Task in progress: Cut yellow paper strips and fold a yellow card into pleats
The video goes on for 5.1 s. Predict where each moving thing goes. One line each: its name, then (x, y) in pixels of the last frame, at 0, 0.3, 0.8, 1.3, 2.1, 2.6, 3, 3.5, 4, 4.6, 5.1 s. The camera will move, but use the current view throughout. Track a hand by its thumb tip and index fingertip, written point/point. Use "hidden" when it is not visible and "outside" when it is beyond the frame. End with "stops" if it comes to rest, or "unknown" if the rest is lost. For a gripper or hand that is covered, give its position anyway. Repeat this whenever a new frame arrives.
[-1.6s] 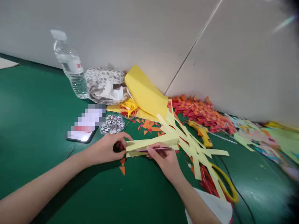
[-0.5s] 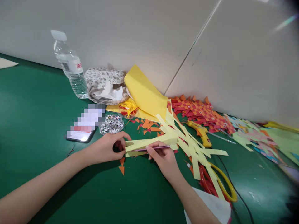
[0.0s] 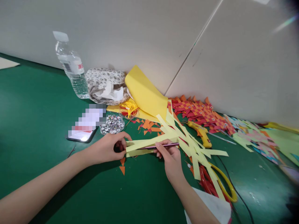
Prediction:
pale yellow creased card: (151, 144) (152, 144) (157, 137) (165, 128) (155, 139) (143, 136) (142, 140) (145, 152) (131, 165) (139, 157) (123, 140)
slim maroon craft knife: (161, 146) (158, 148) (165, 147) (165, 169) (162, 177) (161, 175) (160, 165) (166, 164) (163, 167) (167, 157) (156, 171)
narrow pale yellow paper strip: hidden hidden hidden hidden hidden (155, 143) (148, 142) (153, 164) (150, 171) (156, 154) (143, 140)
left hand: (123, 152)/(131, 143) (123, 152)/(132, 143) (129, 143)/(129, 142) (139, 149)/(134, 147) (139, 154)/(139, 141) (140, 150)/(135, 149) (140, 152)/(137, 148) (136, 166)/(140, 158) (139, 150)/(137, 153) (146, 169)/(143, 147) (135, 143)/(130, 141)
right hand: (156, 142)/(157, 148) (152, 145)/(152, 150) (163, 143)/(162, 148) (158, 143)/(159, 156) (146, 153)/(146, 158) (146, 154)/(146, 157) (148, 151)/(148, 155) (162, 142)/(161, 147) (155, 144)/(154, 149) (169, 140)/(163, 143) (140, 165)/(143, 166)

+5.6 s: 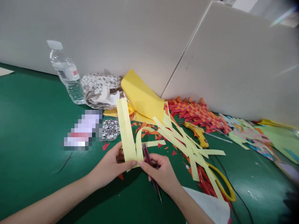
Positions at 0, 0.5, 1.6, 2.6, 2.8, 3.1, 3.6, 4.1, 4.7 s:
pale yellow creased card: (127, 134) (128, 133) (125, 133) (144, 151) (145, 147) (140, 145) (135, 142) (140, 155) (141, 156)
slim maroon craft knife: (151, 171) (153, 170) (160, 164) (167, 154) (170, 154) (172, 154) (169, 143) (176, 146) (168, 147)
narrow pale yellow paper strip: (139, 134) (139, 134) (151, 132) (196, 141) stops
left hand: (138, 161)/(135, 147) (139, 160)/(135, 147) (138, 156)/(133, 145) (140, 168)/(135, 151) (138, 162)/(135, 148) (133, 152)/(131, 137) (128, 150)/(131, 140) (131, 159)/(133, 152) (130, 161)/(136, 153)
right hand: (139, 162)/(142, 168) (140, 160)/(146, 167) (149, 151)/(152, 158) (159, 143)/(158, 144) (163, 141)/(162, 143) (169, 140)/(166, 144) (169, 142)/(168, 137) (173, 144)/(174, 145) (164, 143)/(165, 145)

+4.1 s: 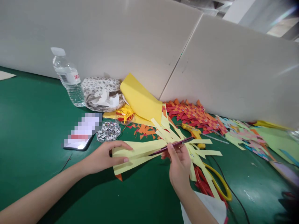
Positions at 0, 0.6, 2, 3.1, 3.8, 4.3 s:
slim maroon craft knife: (172, 146) (165, 147) (163, 154) (161, 153) stops
right hand: (170, 144)/(170, 145) (161, 143)/(162, 146) (155, 151)/(159, 153) (154, 148)/(158, 155) stops

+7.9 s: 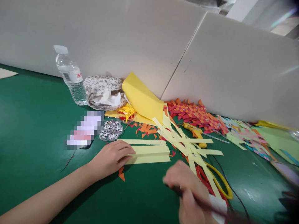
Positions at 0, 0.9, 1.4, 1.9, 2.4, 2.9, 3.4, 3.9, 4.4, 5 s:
slim maroon craft knife: (203, 203) (153, 153) (167, 152) (178, 152) (195, 150) (170, 152) (159, 153) (184, 152) (196, 153) (156, 154)
left hand: (129, 155)/(135, 155) (123, 158)/(136, 155) (125, 157)/(136, 156) (126, 157)/(136, 155) (126, 157)/(137, 155) (124, 158)/(136, 156) stops
right hand: (181, 195)/(167, 187) (145, 152)/(150, 156) (160, 150)/(164, 155) (171, 149)/(174, 154) (183, 147)/(188, 152) (161, 150)/(164, 155) (152, 151)/(156, 157) (175, 151)/(179, 155) (185, 149)/(188, 154) (150, 153)/(154, 157)

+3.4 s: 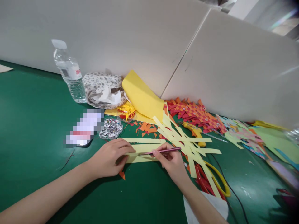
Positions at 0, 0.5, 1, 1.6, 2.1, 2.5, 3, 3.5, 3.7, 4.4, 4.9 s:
slim maroon craft knife: (160, 151) (185, 151) (197, 152) (158, 152) (178, 151) (190, 150) (196, 149) (162, 151) (154, 151) (184, 148) (200, 149)
right hand: (153, 150)/(157, 155) (176, 149)/(180, 154) (186, 148)/(189, 153) (151, 151)/(155, 155) (172, 149)/(175, 153) (182, 148)/(185, 152) (187, 147)/(191, 153) (152, 151)/(157, 155) (147, 150)/(152, 155) (176, 148)/(180, 152) (188, 146)/(190, 149)

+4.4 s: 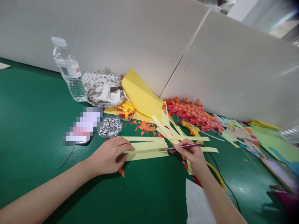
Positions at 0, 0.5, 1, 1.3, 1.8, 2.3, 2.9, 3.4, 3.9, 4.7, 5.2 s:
pale yellow creased card: (144, 151) (144, 151) (144, 151) (145, 151) (150, 149) stops
slim maroon craft knife: (182, 146) (198, 147) (156, 155) (152, 155) (168, 148) (163, 149) (162, 147) (157, 149) (155, 148) (166, 146) (168, 146)
left hand: (124, 154)/(135, 152) (124, 154)/(135, 151) (123, 153)/(134, 152) (125, 152)/(134, 152) (128, 151)/(132, 150) (128, 149)/(132, 147) stops
right hand: (175, 146)/(179, 149) (186, 144)/(188, 147) (153, 157)/(147, 159) (150, 153)/(145, 158) (161, 151)/(156, 147) (169, 140)/(152, 145) (154, 145)/(156, 146) (149, 148)/(151, 151) (147, 147)/(149, 150) (159, 143)/(162, 150) (161, 143)/(164, 148)

